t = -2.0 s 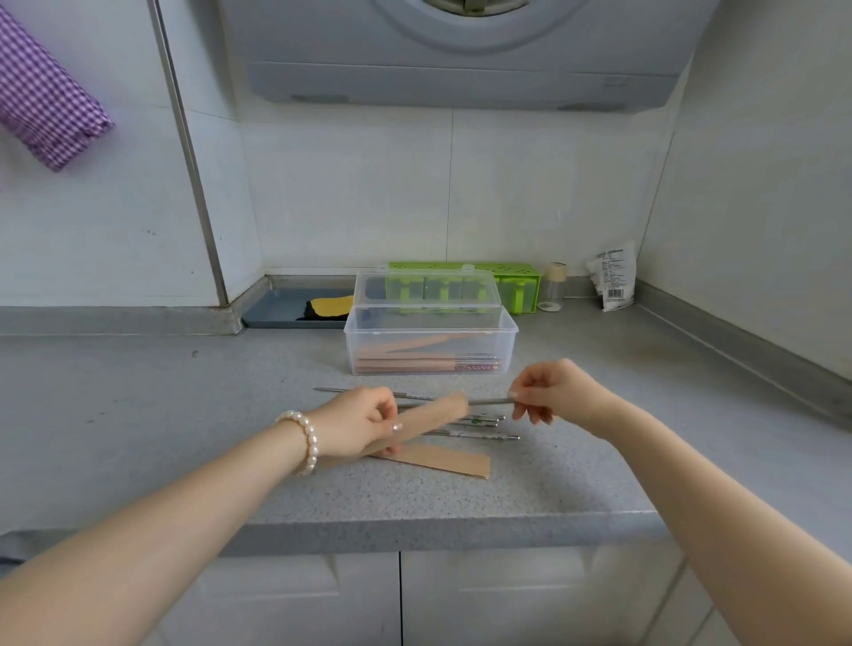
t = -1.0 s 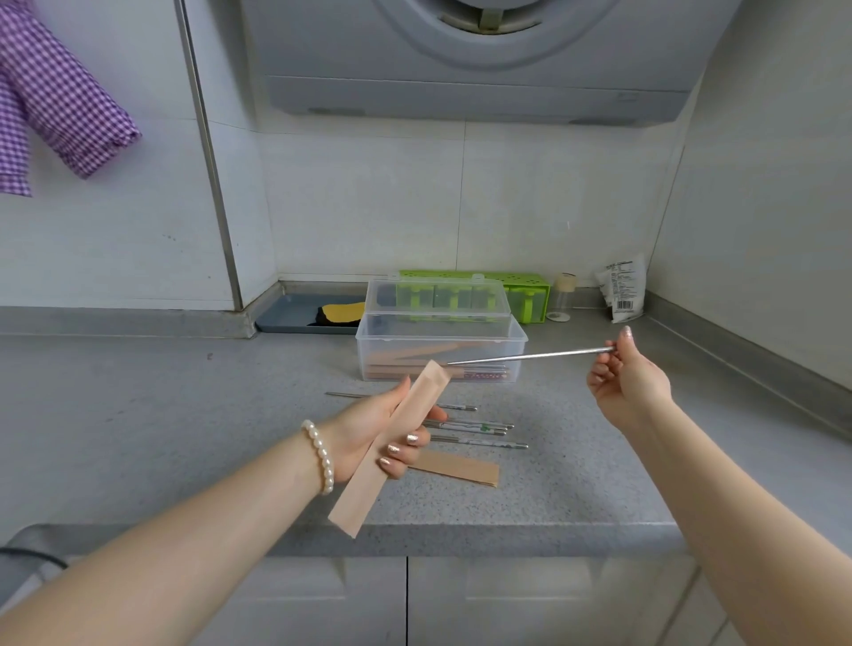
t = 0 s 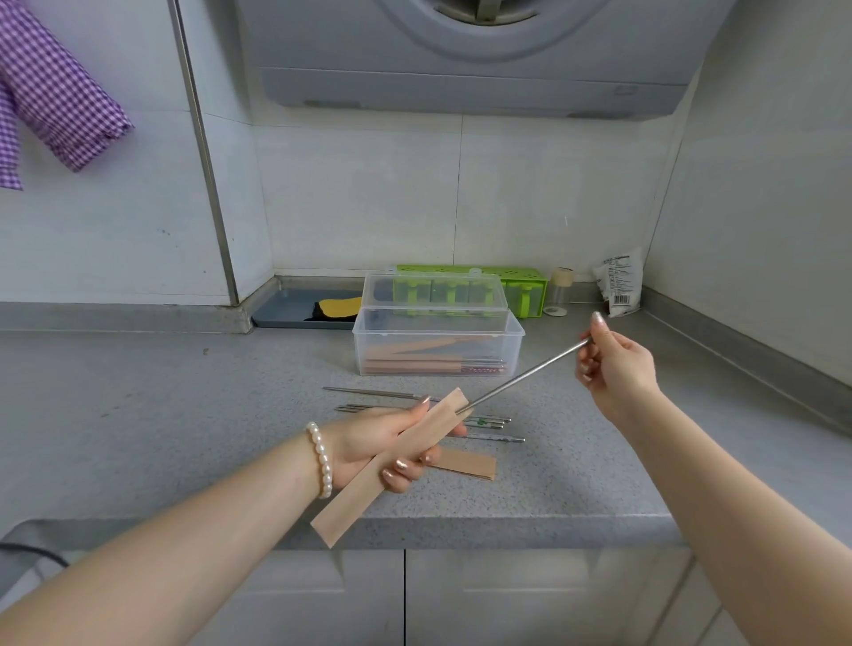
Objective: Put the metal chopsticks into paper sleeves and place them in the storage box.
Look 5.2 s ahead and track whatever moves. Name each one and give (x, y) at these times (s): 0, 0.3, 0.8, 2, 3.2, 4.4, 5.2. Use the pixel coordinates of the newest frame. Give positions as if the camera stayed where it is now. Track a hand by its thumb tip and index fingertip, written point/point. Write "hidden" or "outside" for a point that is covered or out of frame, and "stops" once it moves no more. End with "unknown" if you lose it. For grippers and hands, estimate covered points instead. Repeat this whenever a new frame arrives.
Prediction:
brown paper sleeve: (390, 466) (398, 474) (396, 479) (360, 462) (367, 473) (381, 475) (390, 471)
metal chopstick: (514, 381) (476, 404) (459, 411) (414, 392) (438, 410) (449, 412) (458, 405)
metal chopstick: hidden hidden hidden (436, 411) (533, 338) (454, 403) (462, 407)
left hand: (434, 399)/(467, 437) (452, 417)/(475, 451) (444, 419)/(470, 453) (400, 404)/(423, 433) (418, 422)/(437, 452) (436, 430)/(453, 452) (447, 425)/(463, 447)
right hand: (590, 316)/(579, 338) (538, 337)/(522, 360) (483, 354)/(479, 399) (498, 414)/(491, 405) (611, 302)/(603, 316) (509, 337)/(487, 364) (482, 373)/(485, 380)

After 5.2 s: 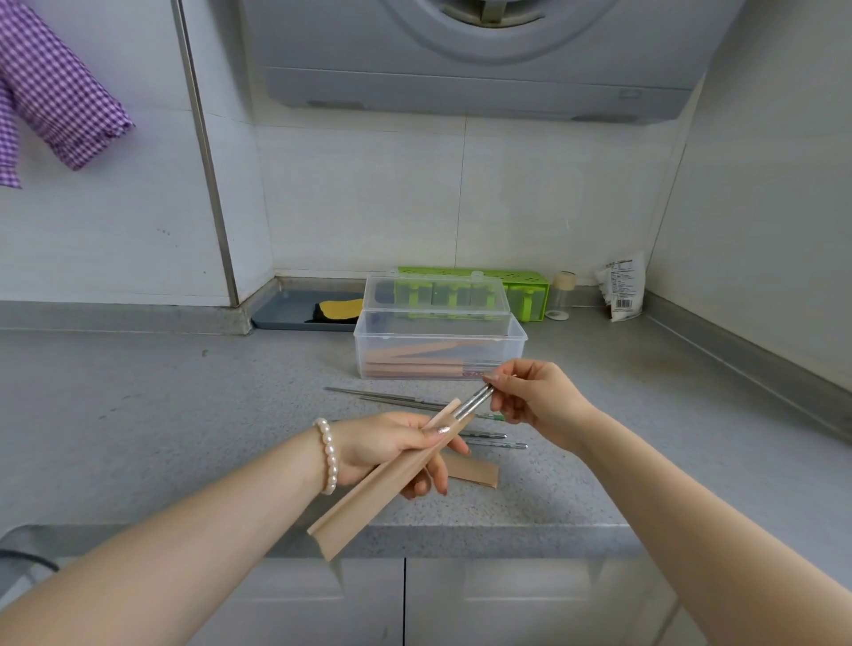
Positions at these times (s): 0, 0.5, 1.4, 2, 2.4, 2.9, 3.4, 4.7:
brown paper sleeve: (391, 478) (419, 421) hidden hidden hidden hidden hidden hidden
brown paper sleeve: (461, 468) (461, 468) (435, 457) (439, 463) (446, 466) (432, 458) (425, 457) (402, 467)
metal chopstick: (461, 412) (489, 371) hidden hidden hidden hidden hidden hidden
metal chopstick: (465, 413) (493, 373) hidden hidden hidden hidden hidden hidden
metal chopstick: (477, 444) (477, 444) (477, 444) (447, 435) (448, 431) (487, 364) (457, 371) (461, 349)
left hand: (449, 431)/(466, 454) (421, 360)/(461, 408) (423, 439)/(420, 445) (431, 447)/(429, 436) (450, 469)/(441, 447) (444, 455)/(436, 448) (438, 444)/(431, 449) (464, 426)/(470, 430)
right hand: (485, 378)/(488, 386) (511, 349)/(518, 351) (492, 307)/(510, 328) (491, 447)/(502, 440) (495, 422)/(503, 427) (531, 397)/(520, 388) (505, 419)/(478, 417) (465, 411)/(471, 385)

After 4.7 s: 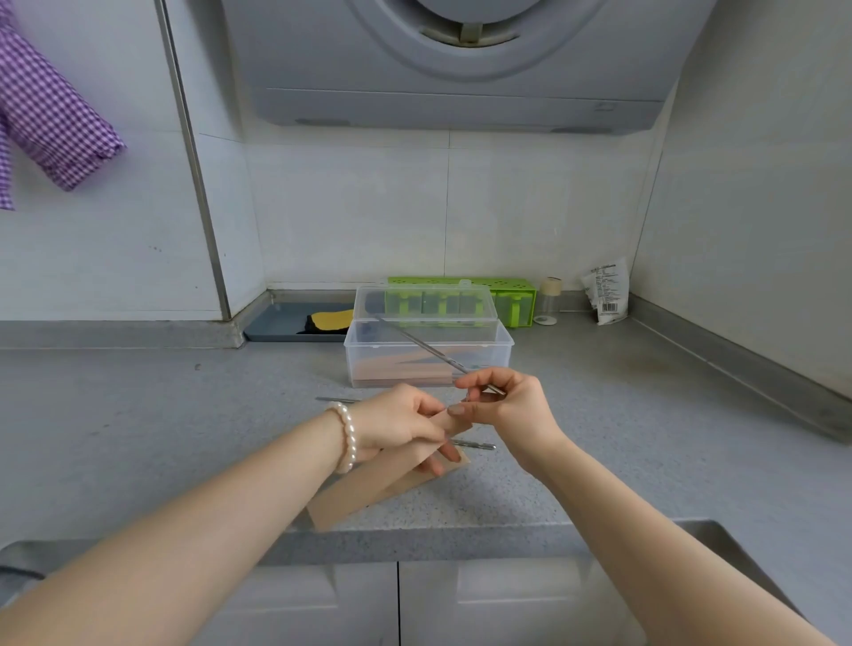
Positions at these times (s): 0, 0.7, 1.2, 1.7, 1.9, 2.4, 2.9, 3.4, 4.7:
metal chopstick: (437, 353) (457, 357) (521, 343) (525, 353) (524, 363) (528, 351) (530, 361) (527, 351) (525, 353)
left hand: (450, 430)/(457, 433) (429, 380)/(439, 428) (439, 413)/(438, 414) (425, 419)/(434, 419) (431, 418)/(439, 419) (436, 424)/(436, 424) (441, 424)/(438, 432) (437, 412)/(442, 418) (433, 407)/(441, 414)
right hand: (451, 415)/(456, 390) (474, 369)/(479, 366) (622, 291)/(584, 310) (620, 296)/(581, 318) (607, 292)/(573, 321) (624, 281)/(581, 310) (623, 289)/(586, 318) (625, 280)/(580, 314) (625, 280)/(579, 316)

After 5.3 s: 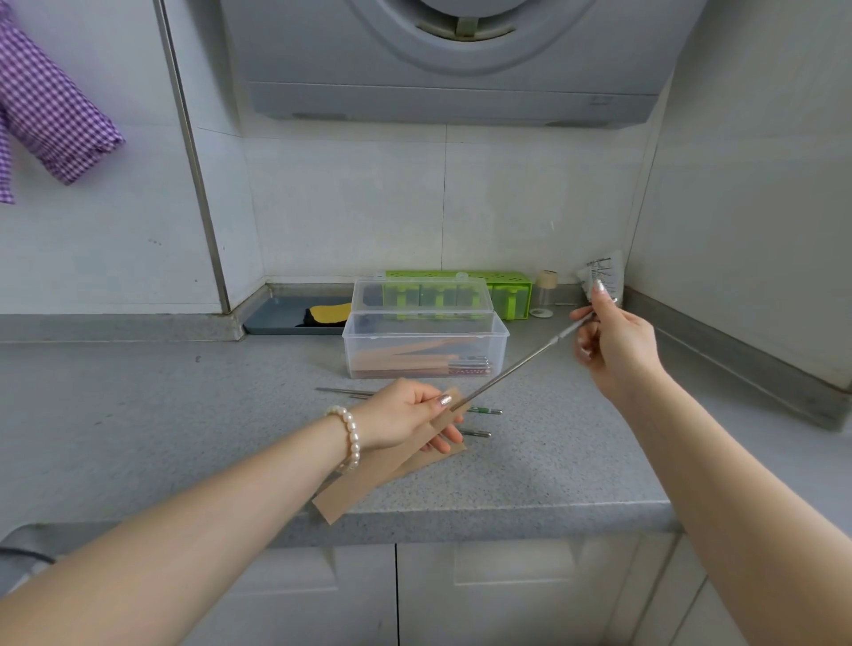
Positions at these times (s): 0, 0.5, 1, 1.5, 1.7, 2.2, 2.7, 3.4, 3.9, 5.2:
brown paper sleeve: (387, 457) (387, 460) (370, 464) (359, 472) (358, 470) (372, 464) (380, 461) (382, 459) (461, 291) hidden
brown paper sleeve: (413, 464) (413, 464) (413, 464) (413, 464) (413, 464) (413, 464) (413, 464) (413, 464) (413, 464) (373, 431)
metal chopstick: (522, 361) (469, 392) (438, 389) (417, 392) (433, 407) (450, 406) (457, 402) (454, 396) (521, 292) hidden
metal chopstick: (466, 432) (466, 432) (466, 432) (424, 418) (436, 372) (506, 364) (452, 388) (432, 383) (503, 276) hidden
metal chopstick: (474, 409) (474, 409) (474, 409) (474, 409) (474, 409) (474, 409) (474, 409) (474, 409) (474, 409) (397, 364)
left hand: (448, 396)/(460, 419) (458, 391)/(467, 419) (425, 391)/(435, 419) (398, 431)/(414, 429) (405, 439)/(419, 441) (417, 440)/(428, 440) (426, 435)/(434, 437) (430, 426)/(441, 429) (406, 393)/(403, 412) (425, 444)/(412, 432)
right hand: (593, 283)/(572, 315) (502, 351)/(491, 367) (470, 349)/(463, 389) (471, 419)/(472, 418) (507, 355)/(504, 359) (588, 312)/(588, 325) (516, 348)/(506, 356) (473, 368)/(473, 373) (548, 291)/(546, 290) (474, 392)/(477, 400)

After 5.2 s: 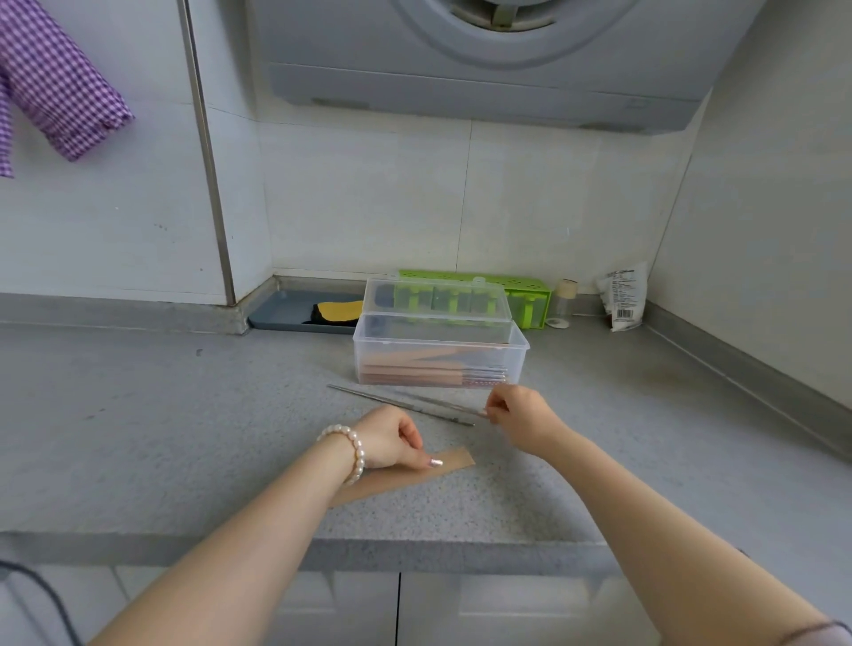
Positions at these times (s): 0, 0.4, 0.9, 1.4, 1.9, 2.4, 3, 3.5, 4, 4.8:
brown paper sleeve: (402, 477) (441, 479) (428, 445) (401, 510) (361, 513) (367, 522) (400, 571) (359, 553) (306, 523) (359, 535)
metal chopstick: (439, 402) (511, 367) (597, 387) hidden (550, 478) (568, 486) hidden (481, 497) (408, 460) (453, 481)
metal chopstick: (401, 405) (401, 405) (401, 405) (401, 405) (401, 405) (401, 405) (401, 405) (401, 405) (393, 406) (541, 383)
left hand: (438, 463)/(424, 449) (446, 478)/(436, 456) (445, 405)/(449, 401) (463, 458)/(445, 430) (426, 425)/(434, 433) (432, 431)/(434, 441) (475, 454)/(462, 500) (455, 454)/(441, 500) (420, 457)/(408, 464) (442, 463)/(439, 465)
right hand: (491, 408)/(493, 416) (515, 388)/(509, 380) (466, 411)/(509, 402) (499, 370)/(510, 400) (569, 419)/(576, 425) (557, 418)/(569, 422) (513, 445)/(516, 430) (442, 358)/(403, 408) (457, 421)/(462, 425) (625, 329)/(618, 336)

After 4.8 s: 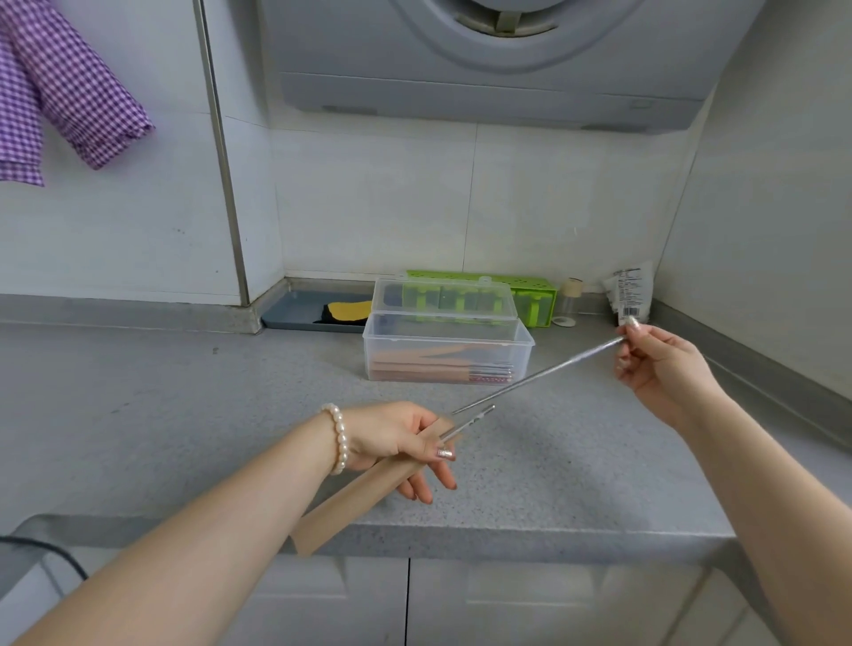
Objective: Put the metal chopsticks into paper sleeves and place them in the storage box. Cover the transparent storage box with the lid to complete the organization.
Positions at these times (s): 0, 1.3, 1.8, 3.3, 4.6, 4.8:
brown paper sleeve: (373, 486) (378, 483) (524, 336) hidden hidden hidden
metal chopstick: (451, 433) (462, 423) (598, 329) hidden hidden hidden
metal chopstick: (542, 373) (460, 419) (598, 321) hidden hidden hidden
transparent storage box with hinged lid: (447, 349) (447, 349) (452, 348) (434, 387) stops
left hand: (449, 453)/(446, 455) (459, 446)/(461, 447) (394, 337)/(396, 321) (375, 377)/(365, 378) (322, 279)/(359, 308) (352, 308)/(363, 311)
right hand: (626, 324)/(619, 330) (484, 398)/(479, 393) (623, 324)/(622, 321) (507, 391)/(517, 388) (559, 308)/(521, 328) (556, 305)/(524, 327)

